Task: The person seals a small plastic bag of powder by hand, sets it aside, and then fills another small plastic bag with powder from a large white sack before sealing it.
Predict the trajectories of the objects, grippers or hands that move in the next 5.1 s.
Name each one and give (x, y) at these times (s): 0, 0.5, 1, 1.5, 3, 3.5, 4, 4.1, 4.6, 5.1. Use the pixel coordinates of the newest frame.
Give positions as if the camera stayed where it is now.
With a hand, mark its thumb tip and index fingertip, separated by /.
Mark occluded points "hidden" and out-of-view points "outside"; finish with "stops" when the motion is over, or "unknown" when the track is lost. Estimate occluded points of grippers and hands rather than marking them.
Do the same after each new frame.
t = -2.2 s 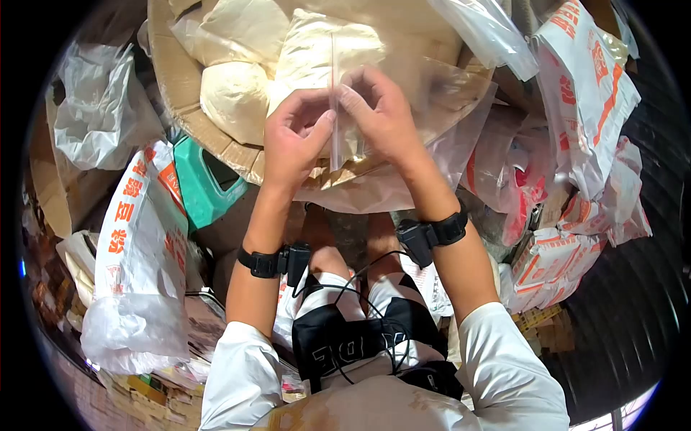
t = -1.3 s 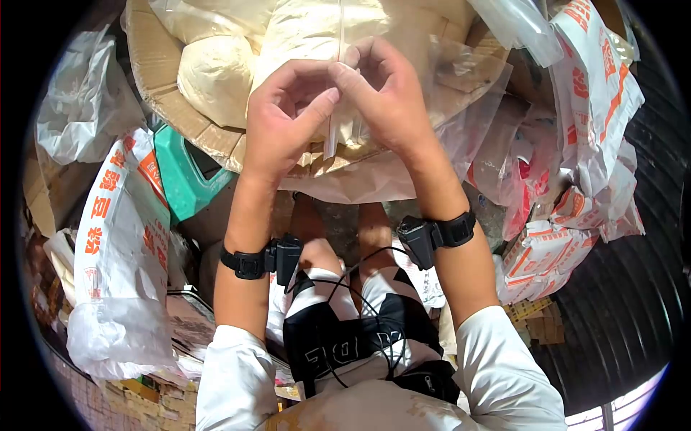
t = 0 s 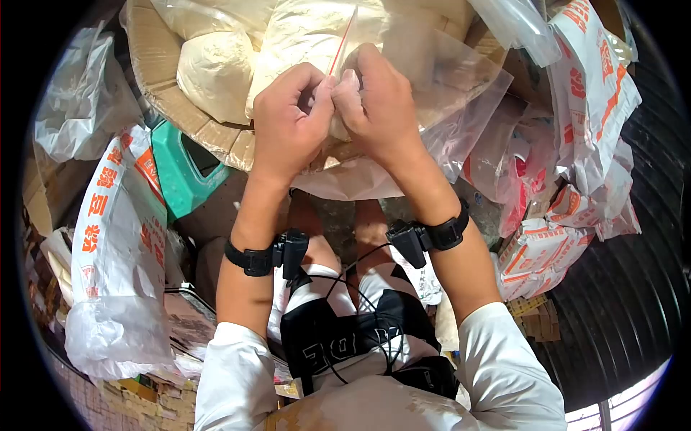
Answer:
clear zip bag with red seal line: (426, 93) (422, 76) (383, 49) (365, 53) (433, 18) (360, 29) (339, 53) (333, 55) (323, 86) (355, 79)
packet of cream-colored powder: (315, 43) (315, 43) (315, 43) (315, 43) (260, 83) (246, 185) (278, 159) (288, 161) (299, 191) (303, 185)
left hand: (329, 84)/(321, 91) (331, 83)/(322, 86) (277, 66)/(271, 85) (307, 138)/(299, 153) (212, 39)/(253, 21) (213, 88)/(287, 90) (278, 119)/(296, 117) (294, 111)/(315, 102) (319, 136)/(324, 108) (263, 140)/(288, 112)
right hand: (336, 82)/(355, 72) (333, 66)/(344, 78) (368, 98)/(386, 100) (352, 116)/(366, 104) (477, 23)/(492, 24) (330, 39)/(336, 26) (308, 50)/(309, 66) (314, 56)/(317, 69) (314, 113)/(320, 115) (328, 125)/(340, 121)

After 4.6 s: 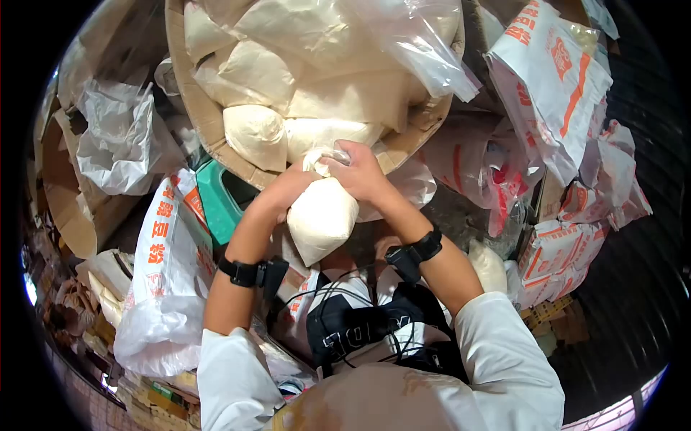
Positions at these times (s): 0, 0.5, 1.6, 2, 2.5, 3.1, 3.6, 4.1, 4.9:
clear zip bag with red seal line: (329, 145) (345, 144) (359, 110) (367, 113) (355, 116) (330, 117) (333, 123) (326, 137) (323, 173)
packet of cream-colored powder: (322, 213) (324, 208) (336, 188) (344, 185) (350, 182) (348, 187) (351, 186) (337, 186) (325, 180)
left hand: (330, 178)/(332, 158) (298, 184)/(310, 164) (313, 168)/(329, 161) (328, 157)/(347, 155) (347, 150)/(370, 151) (305, 153)/(325, 142) (315, 154)/(327, 147) (307, 160)/(308, 160) (314, 161)/(304, 148)
right hand: (326, 164)/(330, 164) (333, 173)/(340, 170) (336, 161)/(333, 154) (354, 139)/(352, 144) (353, 141)/(355, 139) (347, 152)/(352, 143) (358, 139)/(351, 138) (363, 151)/(365, 155) (341, 173)/(343, 151)

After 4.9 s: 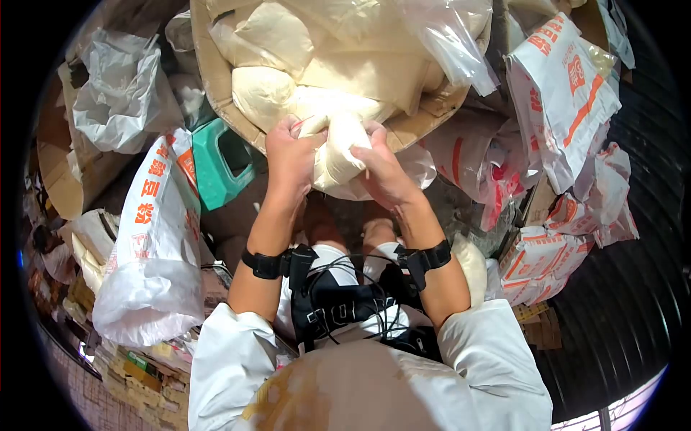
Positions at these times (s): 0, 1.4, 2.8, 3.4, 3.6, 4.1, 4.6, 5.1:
clear zip bag with red seal line: (335, 142) (341, 139) (337, 116) (335, 111) (335, 109) (327, 114) (322, 106) (325, 103)
packet of cream-colored powder: (337, 149) (341, 142) (337, 111) (335, 109) (335, 109) (326, 111) (322, 104) (323, 103)
left hand: (327, 128)/(318, 114) (342, 161)/(332, 158) (305, 139)/(302, 141) (326, 125)/(327, 124) (307, 118)/(308, 118) (273, 139)/(273, 129) (291, 153)/(290, 128) (280, 126)/(274, 128)
right hand: (355, 144)/(356, 124) (361, 130)/(372, 132) (377, 130)/(381, 117) (352, 125)/(361, 126) (359, 111)/(364, 111) (379, 115)/(380, 103) (378, 93)/(357, 78) (378, 97)/(363, 73)

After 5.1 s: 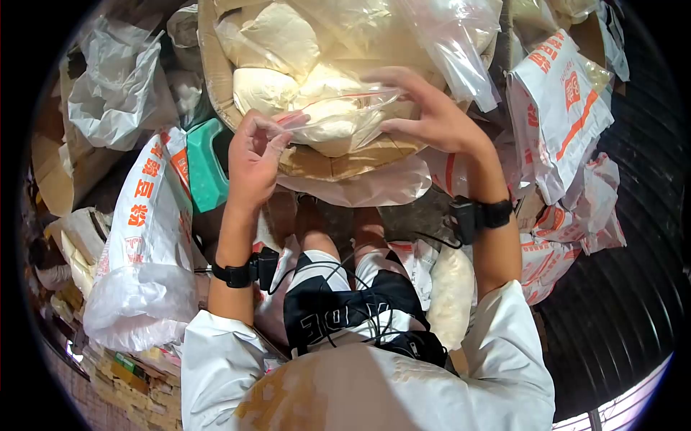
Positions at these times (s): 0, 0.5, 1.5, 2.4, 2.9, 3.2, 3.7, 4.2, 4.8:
clear zip bag with red seal line: (337, 113) (330, 105) (325, 106) (350, 104) (335, 101) (335, 99) (329, 90) (319, 112) (319, 227)
packet of cream-colored powder: (335, 113) (332, 111) (326, 111) (350, 109) (336, 106) (335, 106) (330, 98) (320, 119) (323, 233)
left hand: (289, 134)/(283, 135) (286, 102)/(277, 87) (283, 105)/(283, 99) (352, 74)/(349, 70) (295, 97)/(292, 95) (234, 116)/(235, 118) (305, 57)/(306, 54) (299, 81)/(300, 84) (277, 229)/(293, 187)
right hand: (389, 110)/(376, 85) (354, 69)/(347, 67) (359, 73)/(351, 72) (368, 73)/(368, 78) (367, 67)/(371, 73) (387, 62)/(390, 68) (384, 71)/(382, 71) (348, 90)/(361, 90) (322, 291)/(346, 288)

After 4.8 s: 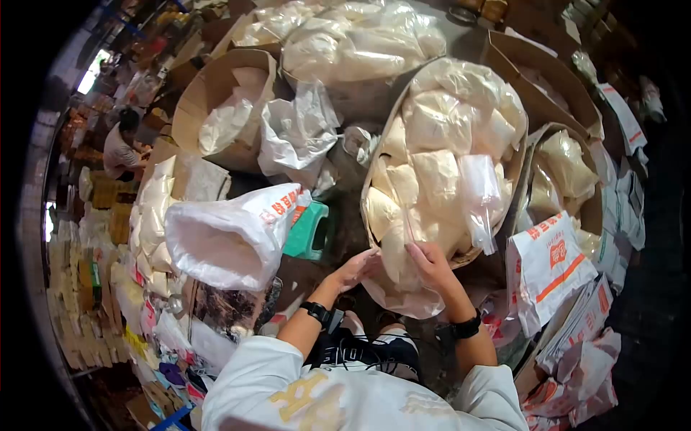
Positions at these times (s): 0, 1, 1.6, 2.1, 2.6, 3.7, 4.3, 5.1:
clear zip bag with red seal line: (399, 253) (242, 22) hidden hidden hidden hidden hidden hidden
packet of cream-colored powder: (399, 256) (243, 22) hidden hidden hidden hidden hidden hidden
clear zip bag with red seal line: hidden hidden hidden hidden hidden (512, 247) (478, 276) (434, 298)
left hand: (373, 256)/(382, 250) (236, 41)/(240, 40) (379, 208)/(380, 204) (391, 222)/(393, 218) (454, 243)/(451, 236) (435, 191)/(436, 192) (469, 271)/(473, 284) (434, 284)/(439, 265)
right hand: (409, 245)/(409, 259) (439, 247)/(433, 255) (427, 235)/(441, 236) (475, 233)/(477, 242) (439, 253)/(443, 253) (526, 255)/(522, 255) (497, 283)/(501, 281) (426, 268)/(426, 264)

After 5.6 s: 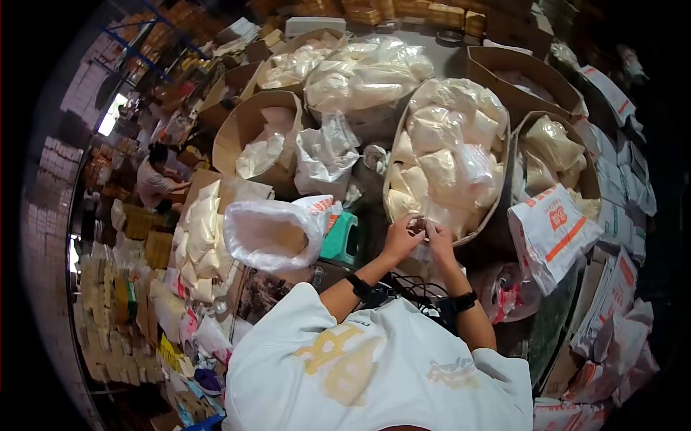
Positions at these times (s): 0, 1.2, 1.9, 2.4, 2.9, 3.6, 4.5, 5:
clear zip bag with red seal line: (430, 232) (417, 237) (409, 238) stops
left hand: (424, 232)/(421, 216) (413, 235)/(414, 223) (409, 235)/(409, 222) (409, 231)/(411, 220) (409, 230)/(410, 226) stops
right hand: (426, 220)/(416, 223) (418, 223)/(407, 223) (414, 223)/(404, 223) stops

